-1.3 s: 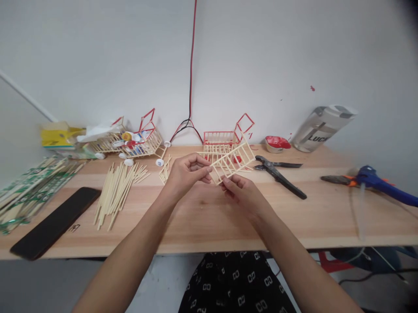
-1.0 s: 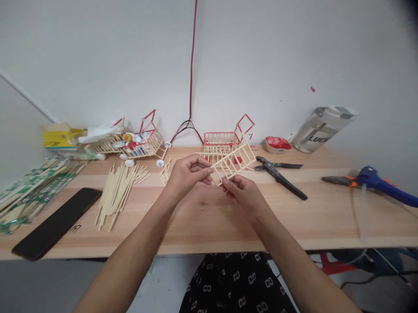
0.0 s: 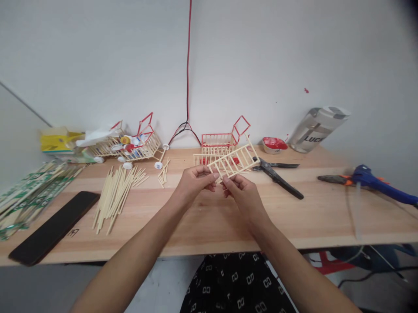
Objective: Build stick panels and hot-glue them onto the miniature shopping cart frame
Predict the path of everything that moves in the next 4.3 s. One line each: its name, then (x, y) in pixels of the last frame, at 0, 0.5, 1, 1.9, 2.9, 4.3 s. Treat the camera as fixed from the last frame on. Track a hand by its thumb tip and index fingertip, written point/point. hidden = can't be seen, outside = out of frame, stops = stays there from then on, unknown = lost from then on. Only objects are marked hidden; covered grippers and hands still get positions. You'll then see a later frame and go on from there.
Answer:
ladder-like wooden stick panel: (234, 163) (232, 164) (230, 164) (231, 169) (238, 166) (258, 165)
left hand: (222, 176)/(215, 179) (222, 173)/(213, 182) (219, 172)/(213, 181) (222, 176)/(213, 185) (226, 174)/(218, 183) (242, 173)/(233, 168)
right hand: (224, 177)/(225, 186) (221, 179)/(223, 187) (220, 181)/(220, 187) (229, 183)/(226, 187) (232, 179)/(229, 187) (243, 179)/(238, 184)

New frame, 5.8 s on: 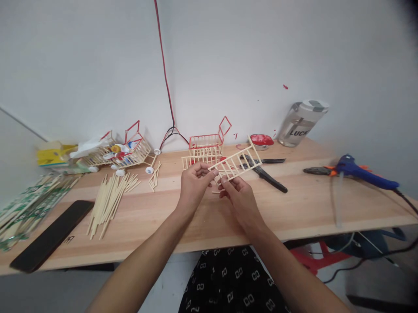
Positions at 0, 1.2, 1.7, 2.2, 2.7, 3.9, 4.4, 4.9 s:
ladder-like wooden stick panel: (236, 163) (238, 165) (237, 166) (235, 164) (235, 165) (228, 168) (223, 170) (217, 172)
blue hot glue gun: (353, 169) (353, 169) (353, 169) (353, 169) (353, 169) hidden (287, 168) (239, 175)
left hand: (220, 171)/(214, 170) (225, 177)/(222, 180) (221, 176)/(216, 185) (219, 175)/(213, 184) (220, 176)/(214, 185) (217, 177)/(208, 186) (215, 177)/(204, 185) (209, 178)/(200, 185)
right hand: (223, 177)/(221, 183) (223, 178)/(220, 180) (222, 180)/(220, 181) (229, 176)/(225, 181) (242, 185)/(239, 182) unknown

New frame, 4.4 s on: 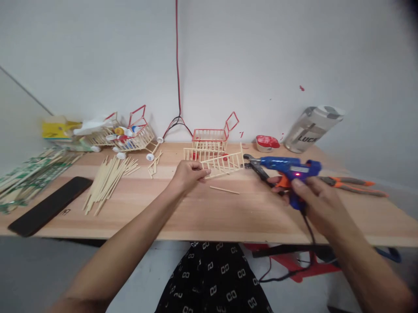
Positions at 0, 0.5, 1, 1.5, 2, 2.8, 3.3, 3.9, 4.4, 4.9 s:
ladder-like wooden stick panel: (223, 164) (217, 166) stops
blue hot glue gun: (291, 171) (235, 173) (227, 177) (224, 177) (223, 177) (222, 178) (222, 178) (223, 177) (224, 177) (227, 177)
left hand: (215, 171)/(202, 177) (208, 172)/(198, 178) stops
right hand: (289, 179)/(285, 183) (235, 180)/(229, 181) (229, 184)/(229, 187) (227, 184)/(228, 185) (227, 185)/(227, 182) (226, 184)/(226, 180) (226, 184)/(226, 179) (226, 184)/(227, 179) (227, 184)/(227, 180) (230, 184)/(231, 182)

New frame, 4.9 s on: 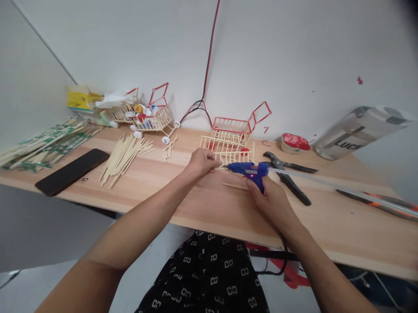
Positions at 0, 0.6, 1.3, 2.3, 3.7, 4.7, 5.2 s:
ladder-like wooden stick panel: (234, 158) (235, 159) (235, 160) (263, 181) (238, 234) (232, 175) (241, 172)
blue hot glue gun: (251, 171) (245, 173) (247, 173) (363, 159) (292, 186) (399, 173) outside
left hand: (223, 163)/(214, 168) (222, 164)/(214, 168) (223, 163)/(214, 168) (235, 174)/(228, 178) (223, 188)/(232, 185) (220, 169)/(216, 172) (226, 171)/(215, 173)
right hand: (248, 180)/(248, 178) (244, 181)/(243, 175) (245, 181)/(245, 180) (344, 163)/(332, 170) (283, 199)/(269, 205) (358, 186)/(348, 186) (394, 202)/(410, 214)

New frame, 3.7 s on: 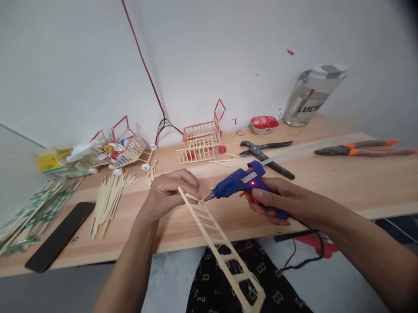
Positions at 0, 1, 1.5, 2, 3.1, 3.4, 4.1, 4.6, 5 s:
ladder-like wooden stick panel: (221, 246) (211, 182) (216, 177) (213, 169) (206, 165) stops
blue hot glue gun: (245, 183) (330, 134) (386, 144) (366, 143) stops
left hand: (198, 202)/(203, 198) (196, 181)/(195, 185) (201, 182)/(194, 187) (198, 177)/(187, 183) (195, 173)/(187, 177) (195, 172)/(188, 177) (194, 169)/(189, 174) (193, 166)/(191, 172) (193, 166)/(190, 172)
right hand: (251, 193)/(247, 202) (321, 150)/(315, 152) (368, 147)/(386, 153) unknown

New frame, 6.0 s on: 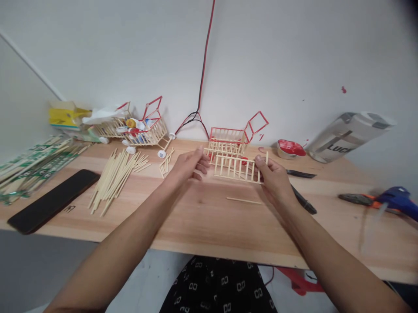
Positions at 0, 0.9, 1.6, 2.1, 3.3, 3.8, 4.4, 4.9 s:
left hand: (207, 147)/(207, 161) (184, 142)/(178, 147) (200, 149)/(190, 157) (195, 147)/(190, 159) (224, 169)/(217, 175) (224, 170)/(217, 176) (223, 168)/(218, 173) (224, 171)/(220, 174)
right hand: (257, 157)/(257, 170) (264, 154)/(261, 163) (265, 155)/(260, 161) (267, 154)/(264, 164) (254, 158)/(253, 171) stops

